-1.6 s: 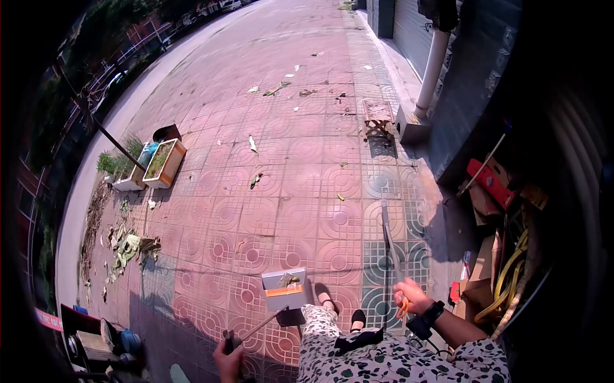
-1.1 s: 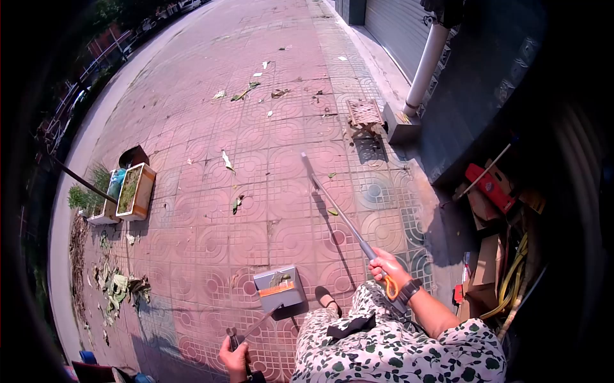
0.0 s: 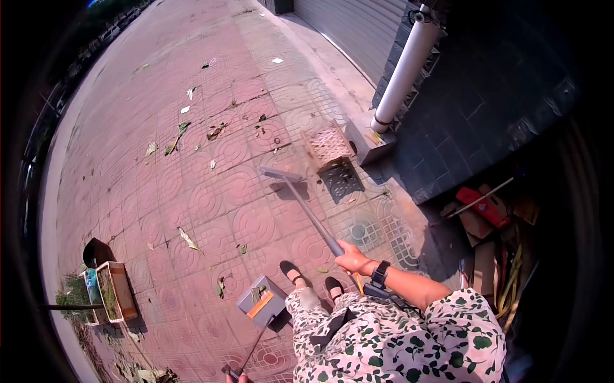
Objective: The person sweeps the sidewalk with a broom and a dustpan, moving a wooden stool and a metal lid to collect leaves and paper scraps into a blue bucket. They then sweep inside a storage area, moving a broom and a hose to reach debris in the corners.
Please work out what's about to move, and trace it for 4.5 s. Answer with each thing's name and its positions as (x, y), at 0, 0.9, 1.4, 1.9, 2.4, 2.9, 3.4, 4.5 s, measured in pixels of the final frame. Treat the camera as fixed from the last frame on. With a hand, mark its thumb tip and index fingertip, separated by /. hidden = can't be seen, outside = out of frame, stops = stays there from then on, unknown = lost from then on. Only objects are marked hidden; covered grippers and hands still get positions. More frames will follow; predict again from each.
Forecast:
gray broom with orange loop: (310, 213) (358, 170) (393, 169) (379, 183) (366, 196) (384, 257) (413, 346) outside
gray long-handled dustpan: (262, 303) (250, 276) stops
wooden stool with woven seat: (328, 148) (328, 148) (328, 148) (330, 142) (332, 135) (342, 157) (427, 233) outside
left hand: (241, 372)/(233, 368) (196, 293)/(185, 292) (299, 162)/(295, 164) unknown
right hand: (336, 258)/(336, 238) (410, 206)/(401, 192) (439, 212)/(434, 209) unknown

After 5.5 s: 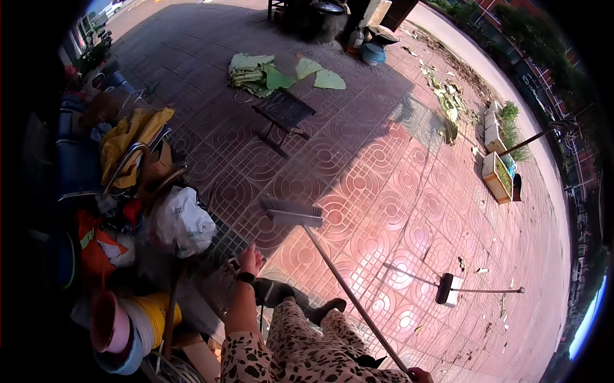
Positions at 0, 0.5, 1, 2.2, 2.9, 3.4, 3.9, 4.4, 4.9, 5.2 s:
gray broom with orange loop: (342, 282) hidden hidden (454, 374) (497, 350) (479, 378) (499, 367) (499, 365) (505, 370) (502, 374)
gray long-handled dustpan: (451, 290) (451, 290) (451, 290) (451, 290) (451, 290) (452, 290) (467, 299) (473, 310) (477, 312) (480, 311)

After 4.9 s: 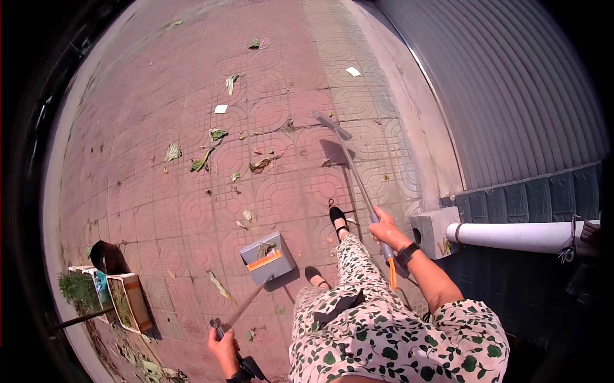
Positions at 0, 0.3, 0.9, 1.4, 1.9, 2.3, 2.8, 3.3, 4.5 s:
gray broom with orange loop: (360, 184) (364, 155) (327, 104) (302, 105) (335, 54) (363, 53) (315, 55) (378, 58) (327, 58)
gray long-handled dustpan: (267, 260) (263, 262) (269, 243) (260, 212) (245, 188) (251, 198) (281, 202) (286, 205) (290, 204)
left hand: (230, 327)/(225, 323) (235, 309)/(229, 306) (221, 268)/(215, 266) (197, 208)/(194, 206) (207, 116)/(210, 125) (222, 169)/(216, 172) (260, 177)/(255, 180) (264, 195)/(258, 200) (300, 180)/(293, 186)
right hand: (371, 224)/(374, 205) (367, 180)/(370, 172) (349, 134)/(345, 125) (321, 120)/(322, 121) (350, 75)/(351, 71) (367, 64)/(368, 64) (356, 63)/(349, 64) (381, 70)/(385, 70) (354, 67)/(349, 64)

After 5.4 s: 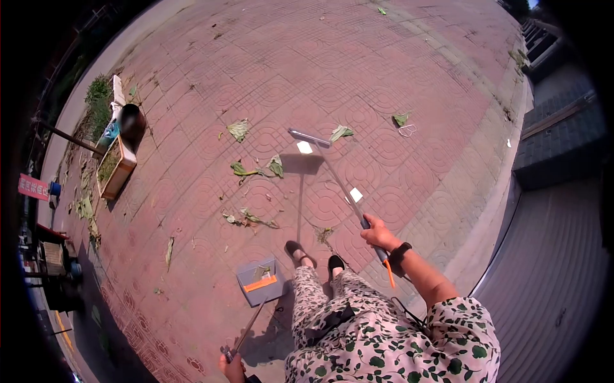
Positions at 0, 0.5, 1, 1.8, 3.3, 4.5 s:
gray broom with orange loop: (342, 188) (332, 176) (366, 156) (411, 129) (266, 183) (362, 248)
gray long-handled dustpan: (261, 283) (250, 268) (271, 261) (305, 248) (238, 237) (265, 286)
left hand: (236, 352)/(232, 350) (225, 347)/(223, 347) unknown
right hand: (364, 231)/(363, 216) (340, 216)/(344, 205) unknown

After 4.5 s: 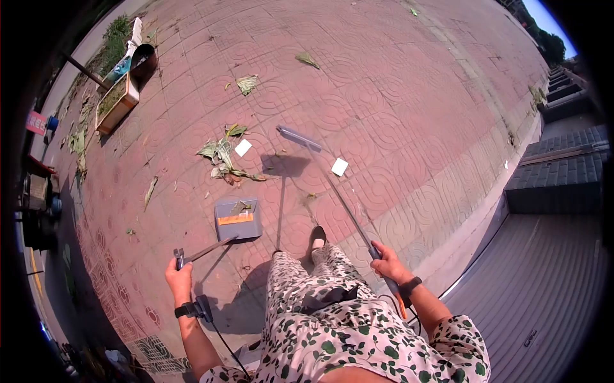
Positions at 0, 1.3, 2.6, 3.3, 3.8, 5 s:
gray broom with orange loop: (344, 203) (259, 229) (225, 173) (233, 184) (234, 161) (155, 185)
gray long-handled dustpan: (238, 220) (197, 242) (177, 190) (174, 201) (168, 203) (115, 204)
left hand: (189, 260)/(185, 260) (183, 275)/(180, 273) (156, 229)/(155, 231) (157, 224)/(154, 221) (154, 225)/(152, 221) (117, 249)/(115, 248)
right hand: (372, 262)/(372, 240) (296, 261)/(294, 248) (272, 177)/(262, 173) (270, 212)/(272, 204) (257, 198)/(260, 187) (185, 191)/(183, 188)

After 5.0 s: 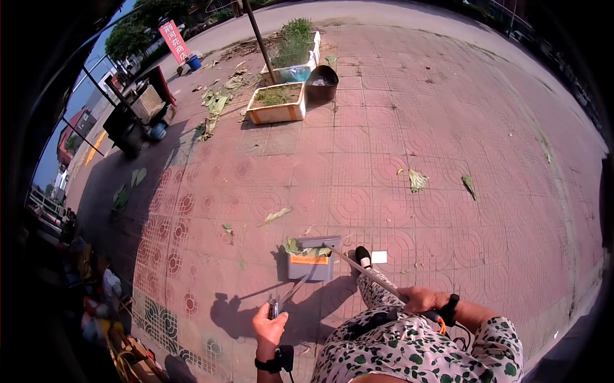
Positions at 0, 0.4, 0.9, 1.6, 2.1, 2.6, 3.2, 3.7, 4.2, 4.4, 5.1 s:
gray broom with orange loop: (365, 272) (319, 194) (251, 149) (215, 107) (204, 90) (217, 64) (217, 72) (200, 82) (203, 88) (202, 94) (194, 115)
gray long-handled dustpan: (310, 262) (270, 190) (213, 151) (190, 107) (185, 89) (192, 64) (192, 70) (187, 71) (183, 73) (184, 69) (191, 91)
left hand: (286, 309)/(282, 304) (243, 239)/(239, 238) (195, 182)/(192, 182) (173, 121)/(172, 123) (172, 98)/(171, 100) (181, 66)/(181, 69) (176, 70)/(175, 72) (177, 72)/(178, 75) (177, 66)/(176, 69) (175, 63)/(173, 67) (183, 81)/(183, 81)
right hand: (405, 306)/(396, 296) (360, 214)/(352, 210) (279, 152)/(278, 152) (229, 103)/(230, 106) (210, 88)/(213, 91) (217, 68)/(221, 68) (215, 73)/(218, 76) (193, 84)/(200, 83) (193, 96)/(201, 95) (189, 104)/(197, 103) (172, 121)/(180, 126)

